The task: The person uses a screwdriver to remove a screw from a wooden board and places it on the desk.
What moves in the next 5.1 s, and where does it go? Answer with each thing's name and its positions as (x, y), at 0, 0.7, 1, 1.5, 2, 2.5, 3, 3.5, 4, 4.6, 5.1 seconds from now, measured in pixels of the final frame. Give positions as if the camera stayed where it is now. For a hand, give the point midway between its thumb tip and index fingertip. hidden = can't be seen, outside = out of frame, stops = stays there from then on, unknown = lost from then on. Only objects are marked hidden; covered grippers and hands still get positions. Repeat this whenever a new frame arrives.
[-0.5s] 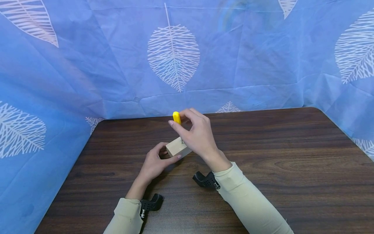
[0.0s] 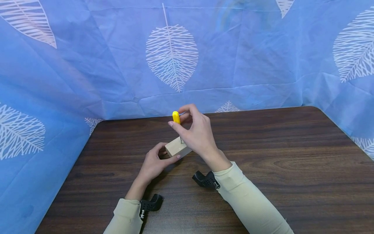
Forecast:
yellow-handled screwdriver: (178, 124) (177, 124) (179, 124) (185, 119) (241, 138) (264, 157) (262, 160) stops
small silver screw: (182, 142) (182, 143) (181, 143) (180, 143) (180, 143) (180, 143) (180, 143) (180, 143) (179, 143) (179, 143) (190, 140)
right hand: (178, 119) (178, 121) (179, 121) (186, 114) (242, 128) (263, 147) (260, 149) (218, 141) (180, 142) (181, 143) (193, 140)

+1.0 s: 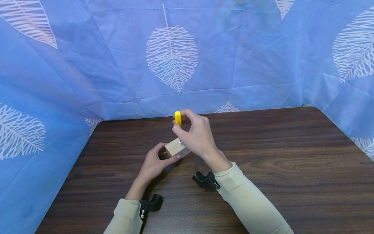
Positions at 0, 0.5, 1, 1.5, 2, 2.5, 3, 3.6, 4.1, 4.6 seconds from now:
yellow-handled screwdriver: (179, 124) (185, 119) (241, 138) (263, 158) (261, 160) stops
small silver screw: (181, 143) (180, 143) (180, 143) (180, 143) (180, 143) (180, 143) (179, 143) (179, 143) (190, 140) (222, 148)
right hand: (179, 121) (186, 115) (242, 128) (263, 147) (260, 149) (218, 141) (180, 142) (181, 143) (193, 141) (226, 149)

